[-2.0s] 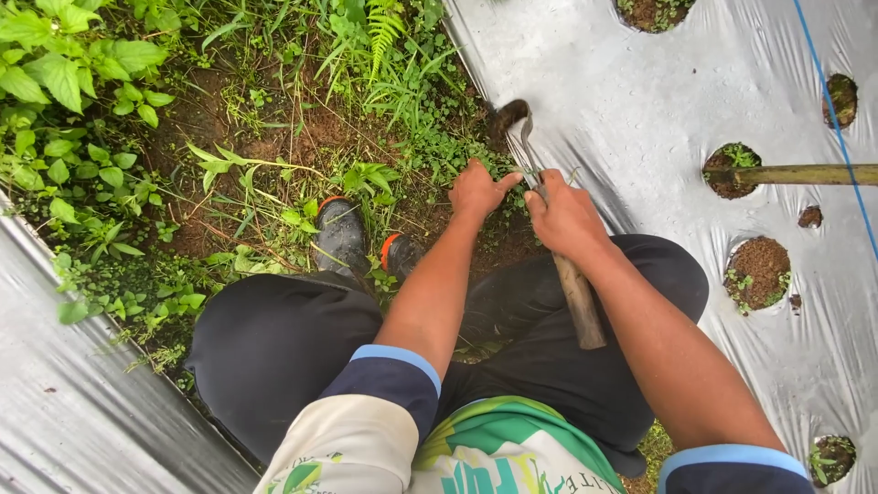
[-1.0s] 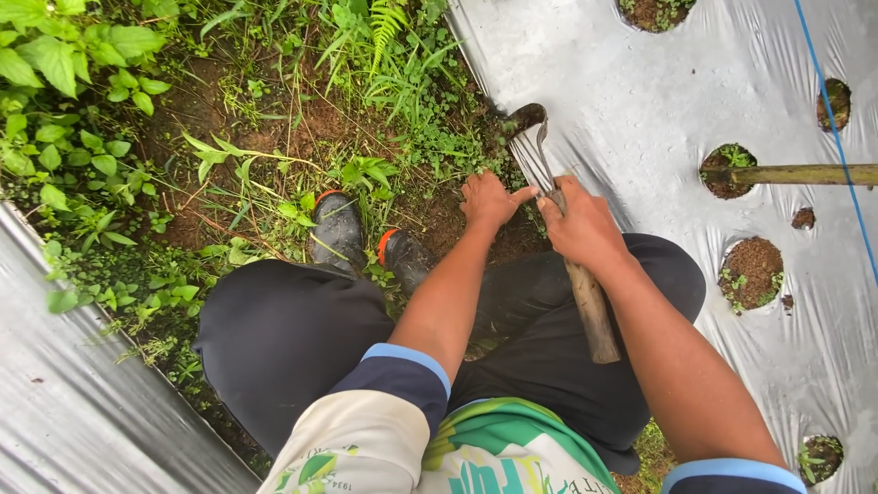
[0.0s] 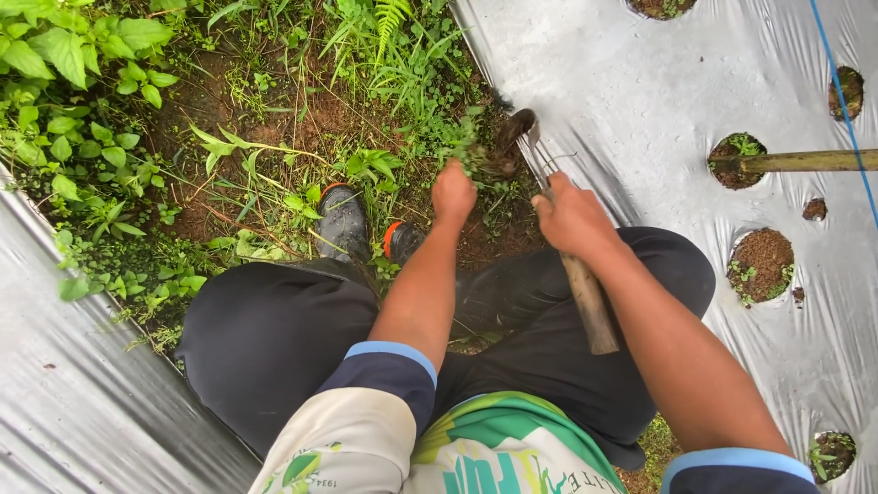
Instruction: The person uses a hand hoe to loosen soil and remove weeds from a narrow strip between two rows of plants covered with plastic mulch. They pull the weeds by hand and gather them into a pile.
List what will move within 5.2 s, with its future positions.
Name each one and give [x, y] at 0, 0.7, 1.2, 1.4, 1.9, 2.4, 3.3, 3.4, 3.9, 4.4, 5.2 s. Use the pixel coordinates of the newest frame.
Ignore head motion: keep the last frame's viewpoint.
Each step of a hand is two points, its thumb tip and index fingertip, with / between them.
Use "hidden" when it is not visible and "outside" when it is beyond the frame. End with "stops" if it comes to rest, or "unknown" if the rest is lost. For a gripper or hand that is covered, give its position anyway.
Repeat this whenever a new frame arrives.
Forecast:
curved hand hoe with wooden handle: [556, 213] [569, 200] [582, 206] [579, 204] [569, 206] [560, 201] [579, 195] [587, 199] [571, 201] [431, 225] [493, 208]
small clump of tiny-leaved weeds: [461, 143] [316, 139] hidden hidden hidden hidden hidden hidden hidden hidden hidden
left hand: [466, 185]/[460, 175] [361, 167]/[312, 137] [525, 200]/[517, 194] [479, 185]/[484, 184] [500, 216]/[488, 188] [463, 191]/[464, 181] [427, 174]/[429, 173] [418, 177]/[420, 176] [343, 151]/[342, 145] [377, 195]/[368, 183] [373, 199]/[377, 167]
right hand: [526, 206]/[541, 191] [549, 191]/[561, 183] [566, 195]/[574, 186] [561, 193]/[572, 186] [550, 199]/[560, 189] [542, 194]/[552, 183] [560, 190]/[565, 177] [568, 191]/[574, 180] [555, 194]/[563, 182] [415, 258]/[423, 210] [479, 216]/[475, 171]

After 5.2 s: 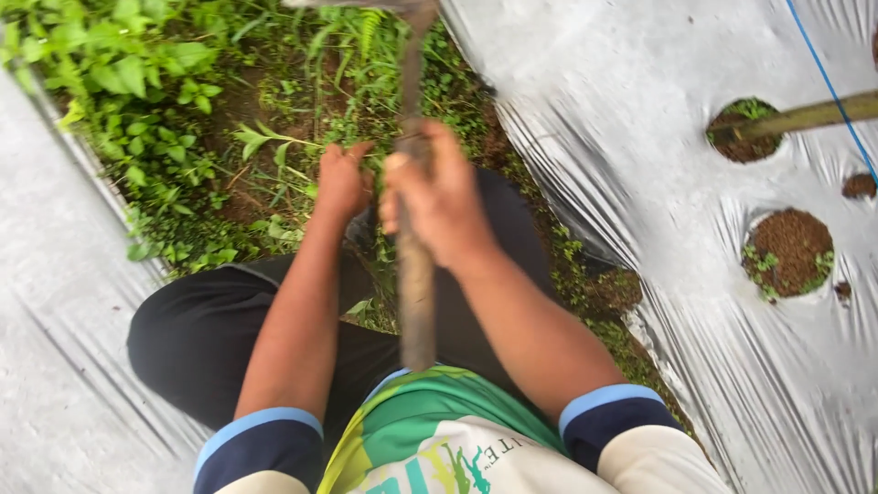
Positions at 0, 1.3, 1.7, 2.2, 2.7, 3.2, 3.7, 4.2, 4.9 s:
curved hand hoe with wooden handle: [412, 158] [492, 9] [446, 11] [419, 57] [414, 73] [400, 75] [406, 48] [389, 39] [387, 53]
long-stemmed weed with broad pale leaves: hidden hidden hidden [326, 62] [317, 70] [328, 80] [326, 74] [322, 69] [289, 91]
left hand: [368, 174]/[371, 145] outside [343, 12]/outside [361, 35]/[355, 45] [320, 55]/[326, 67] [335, 71]/[341, 79] [326, 67]/[335, 75] [323, 63]/[335, 71] [288, 84]/[300, 90]
right hand: [389, 161]/[399, 127] [465, 16]/[487, 6] [420, 22]/[441, 6] [400, 45]/[426, 49] [396, 55]/[416, 66] [382, 62]/[404, 64] [388, 33]/[409, 38] [368, 27]/[398, 19] [372, 42]/[383, 50]

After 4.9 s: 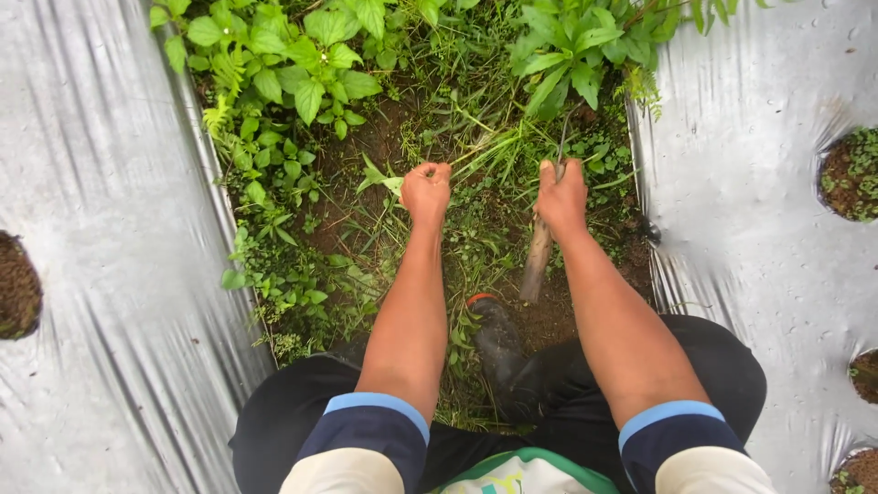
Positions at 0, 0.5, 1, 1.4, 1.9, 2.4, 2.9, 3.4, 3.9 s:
curved hand hoe with wooden handle: [556, 178] [561, 267] [597, 337] [613, 345] [639, 339] [623, 338] [560, 318] [568, 293] [574, 322]
long-stemmed weed with broad pale leaves: [439, 174] [453, 264] [495, 316] [563, 351] [566, 358] [497, 343] [528, 393] [524, 402] [512, 377]
left hand: [443, 168]/[450, 176] [469, 270]/[464, 278] [457, 328]/[463, 326] [578, 350]/[594, 324] [571, 356]/[586, 317] [511, 294]/[521, 292] [508, 307]/[523, 324] [512, 316]/[530, 329] [497, 302]/[515, 305]
right hand: [547, 164]/[550, 171] [532, 267]/[552, 254] [564, 337]/[575, 329] [574, 349]/[585, 346] [602, 341]/[608, 339] [594, 332]/[603, 336] [551, 316]/[565, 317] [556, 298]/[560, 305] [554, 317]/[561, 327]

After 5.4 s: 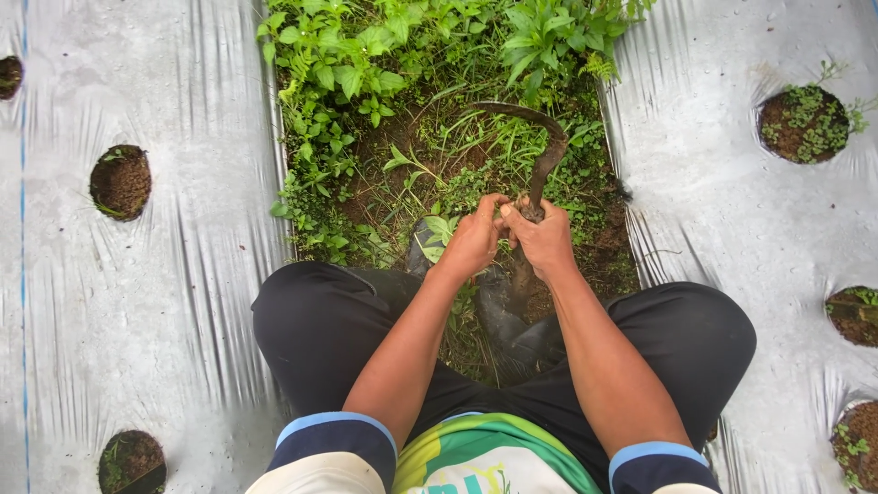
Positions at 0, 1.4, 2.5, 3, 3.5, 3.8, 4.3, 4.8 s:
curved hand hoe with wooden handle: [532, 209] [525, 230] [539, 209] [559, 202] [545, 222] [517, 236] [540, 228] [542, 213]
long-stemmed weed with broad pale leaves: [473, 226] [487, 259] [475, 226] [484, 244] [475, 206] [459, 197] [447, 209] [456, 215]
left hand: [502, 222]/[503, 205] [458, 178]/[470, 181] [512, 217]/[523, 203] [504, 227]/[511, 225] [477, 201]/[481, 202] [455, 188]/[467, 191] [456, 180]/[464, 175] [509, 219]/[514, 212]
right hand: [503, 207]/[508, 211] [507, 227]/[515, 238] [510, 200]/[515, 210] [526, 200]/[534, 206] [523, 214]/[528, 223] [510, 236]/[516, 243] [533, 225]/[535, 235] [511, 208]/[513, 212]

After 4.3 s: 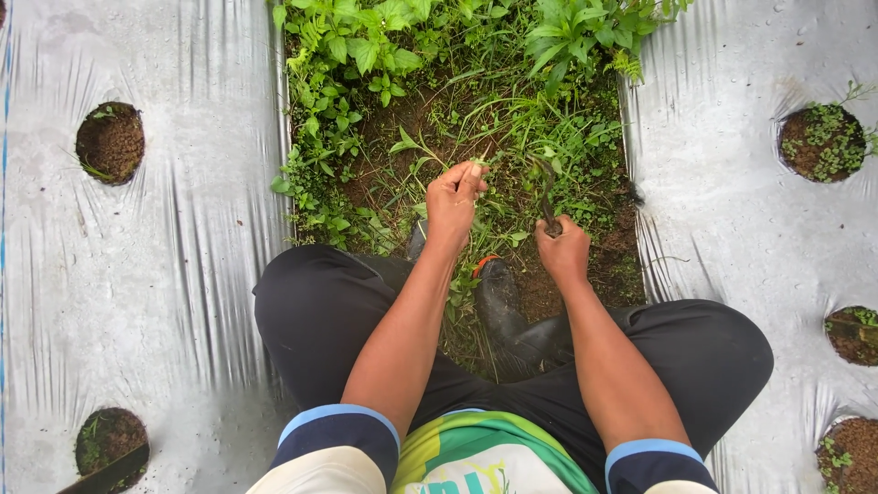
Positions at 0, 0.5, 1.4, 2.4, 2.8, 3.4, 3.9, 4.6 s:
curved hand hoe with wooden handle: [551, 225] [560, 211] [525, 238] [547, 215] [565, 211] [524, 234] [528, 230] [568, 216]
long-stemmed weed with broad pale leaves: [464, 199] [471, 206] [476, 223] [498, 236] [501, 248] [481, 217] [483, 221] hidden
left hand: [477, 170]/[485, 165] [525, 215]/[531, 208] [471, 184]/[482, 186] [514, 219]/[530, 191] [519, 223]/[515, 222] [474, 183]/[482, 187] [470, 178]/[479, 182] [477, 260]/[473, 241]
right hand: [544, 222]/[545, 232] [529, 203]/[530, 207] [513, 240]/[520, 246] [518, 208]/[525, 209] [537, 203]/[539, 204] [513, 234]/[520, 239] [522, 235]/[528, 238] [546, 207]/[547, 220]

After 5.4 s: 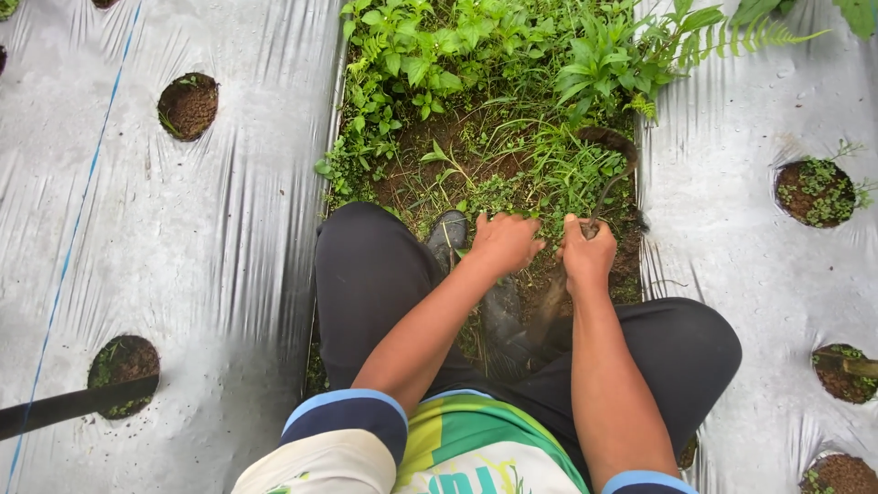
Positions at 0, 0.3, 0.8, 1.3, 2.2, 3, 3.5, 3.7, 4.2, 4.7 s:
curved hand hoe with wooden handle: [587, 228] [590, 228] [611, 216] [637, 148] [653, 161] [622, 125] [620, 135] [602, 142] [628, 112] [608, 133]
left hand: [539, 243]/[535, 231] [572, 219]/[558, 200] [561, 127]/[566, 128] [598, 20]/[601, 26] [613, 88]/[666, 67] [592, 95]/[588, 102] [584, 100]/[589, 106] [570, 103]/[577, 106] [597, 103]/[605, 73] [584, 100]/[589, 103]
right hand: [570, 215]/[573, 225] [572, 220]/[578, 223] [592, 203]/[600, 209] [616, 134]/[627, 145] [646, 148]/[648, 161] [614, 117]/[619, 133] [614, 125]/[617, 138] [594, 133]/[599, 147] [619, 105]/[622, 119] [601, 126]/[603, 135]

